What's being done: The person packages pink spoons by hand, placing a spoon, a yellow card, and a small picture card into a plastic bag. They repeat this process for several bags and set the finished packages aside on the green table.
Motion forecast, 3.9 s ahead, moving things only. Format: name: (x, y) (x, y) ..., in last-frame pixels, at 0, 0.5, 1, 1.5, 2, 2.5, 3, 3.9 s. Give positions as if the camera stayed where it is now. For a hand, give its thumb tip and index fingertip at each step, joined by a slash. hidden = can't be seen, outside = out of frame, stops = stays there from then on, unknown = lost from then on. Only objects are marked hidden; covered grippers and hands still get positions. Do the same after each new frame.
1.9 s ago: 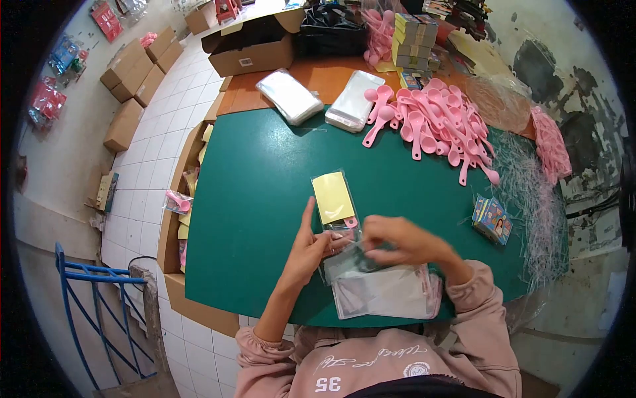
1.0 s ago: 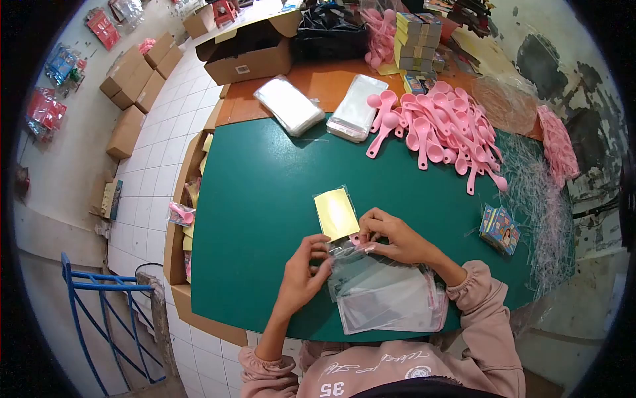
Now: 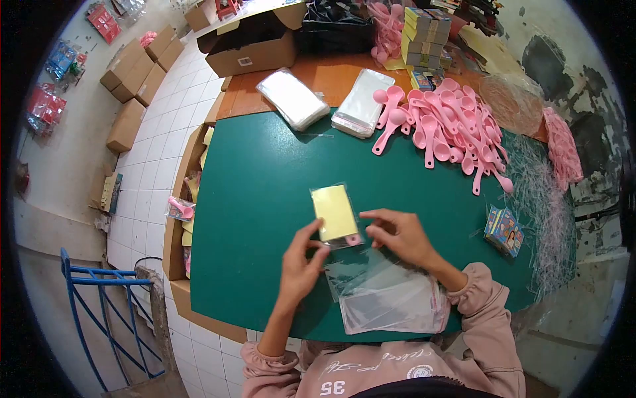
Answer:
clear packet with yellow card and pink spoon: (335, 215) (216, 205) stops
pink plastic spoon: (479, 176) (479, 176) (489, 172) (517, 185) (462, 214) (452, 221) (443, 224) (391, 244)
clear plastic bag: (363, 269) (363, 269) (398, 261) (398, 268) (409, 278) (395, 254) (396, 249) (376, 234)
left hand: (325, 248)/(319, 222) (383, 251)/(379, 231) (377, 271)/(379, 253) (378, 265)/(371, 248) (402, 295)/(410, 280) (401, 243)/(400, 224) (404, 239)/(402, 222) (347, 222)/(374, 219)
right hand: (370, 232)/(364, 216) (476, 188)/(485, 184) (486, 184)/(495, 178) (521, 174)/(526, 166) (469, 193)/(474, 179) (462, 200)/(465, 188) (454, 206)/(460, 189) (522, 231)/(532, 226)

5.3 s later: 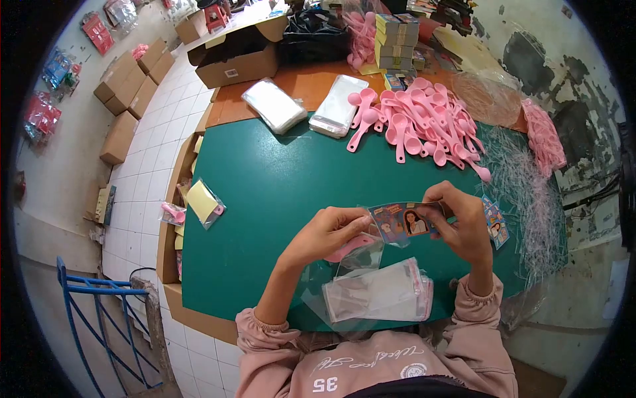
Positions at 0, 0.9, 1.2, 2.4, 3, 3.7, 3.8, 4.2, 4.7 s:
pink plastic spoon: (348, 248) (369, 235) (372, 223) (347, 224) (392, 167) (392, 177) (382, 180) (354, 193) (345, 205)
clear plastic bag: (356, 244) (373, 224) (372, 214) (335, 210) (385, 182) (397, 178) (389, 181) (346, 196) (333, 199)
picture card with yellow back: (405, 221) (371, 219) (365, 207) (333, 203) (378, 186) (378, 180) (369, 182) (322, 191) (317, 193)
left hand: (365, 220)/(370, 228) (347, 242)/(351, 202) (351, 231)/(346, 193) (334, 241)/(314, 204) (328, 217)/(332, 202) (372, 192)/(379, 178) (353, 193)/(363, 177) (352, 214)/(360, 193) (342, 231)/(347, 222)
right hand: (421, 211)/(427, 205) (390, 217)/(393, 211) (388, 210)/(390, 204) (345, 270)/(348, 260) (458, 149)/(464, 148) (424, 162)/(426, 150) (421, 169)/(422, 164) (400, 227)/(396, 205) (385, 227)/(386, 220)

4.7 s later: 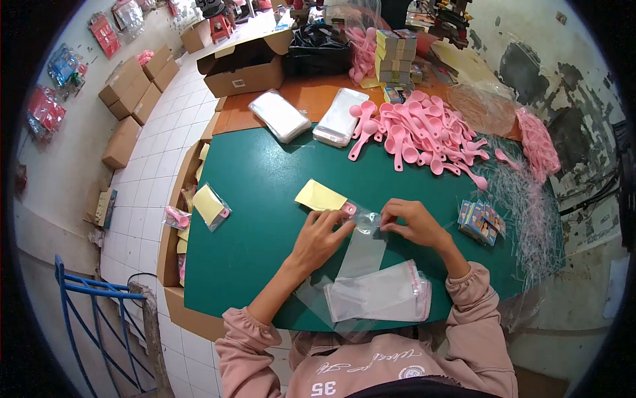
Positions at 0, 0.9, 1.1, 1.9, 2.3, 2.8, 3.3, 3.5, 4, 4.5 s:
pink plastic spoon: (347, 208) (340, 210) (342, 208) (344, 217) (342, 221) (251, 216) stops
clear plastic bag: (336, 203) (330, 202) (333, 197) (331, 200) (327, 205) (247, 197) stops
picture card with yellow back: (321, 197) (324, 194) (331, 189) (330, 195) (325, 198) (248, 191) stops
pink plastic spoon: (475, 177) (475, 177) (475, 177) (475, 177) (475, 177) (475, 177) (475, 177) (469, 169) (439, 172) (405, 204)
clear plastic bag: (363, 251) (363, 251) (363, 251) (363, 251) (363, 251) (363, 251) (378, 236) (382, 241) (370, 240) (361, 232)
left hand: (344, 234)/(349, 225) (315, 228)/(315, 222) (319, 225)/(317, 219) (323, 223)/(317, 219) (320, 216)/(311, 200) (313, 242)/(304, 224) (369, 230)/(365, 210) (377, 238)/(376, 209) (365, 231)/(362, 222) (360, 221)/(356, 210)
right hand: (384, 230)/(386, 223) (350, 221)/(351, 211) (350, 220)/(352, 212) (349, 210)/(354, 209) (348, 213)/(343, 200) (462, 188)/(459, 182) (482, 180)/(483, 171) (465, 169)/(466, 161) (460, 172)/(463, 167) (426, 199)/(429, 189)

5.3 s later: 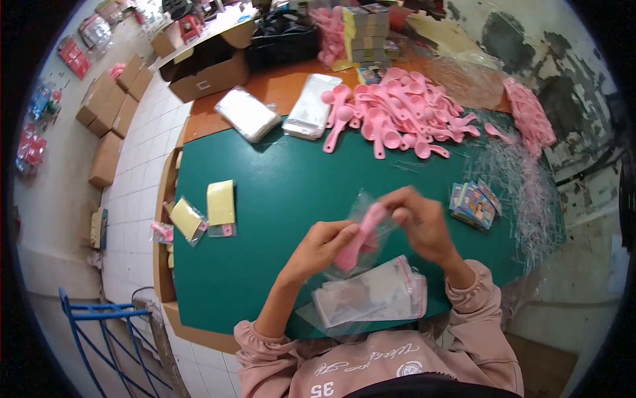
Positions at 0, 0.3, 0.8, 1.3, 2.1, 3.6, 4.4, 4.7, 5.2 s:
pink plastic spoon: (360, 237) (325, 247) (330, 266) (326, 259) (341, 263) (343, 231) (343, 242) stops
clear plastic bag: (362, 234) (335, 228) (342, 246) (339, 244) (348, 256) (327, 218) (328, 229) (328, 231) (332, 229)
picture card with yellow back: (476, 204) (475, 202) (459, 177) (384, 238) (370, 246) (326, 206) (326, 219) stops
left hand: (359, 232)/(369, 236) (324, 209)/(344, 209) (344, 231)/(364, 242) (346, 229)/(356, 237) (360, 242)/(364, 242) (326, 267)/(309, 239) (325, 253)/(323, 233) (323, 255)/(335, 251) (326, 258)/(339, 254)
right hand: (389, 215)/(383, 204) (481, 197)/(476, 179) (485, 187)/(484, 177) (402, 214)/(398, 199) (385, 231)/(379, 219) (340, 275)/(341, 263) (352, 285)/(359, 274) (469, 154)/(469, 146) (484, 156)/(487, 139)

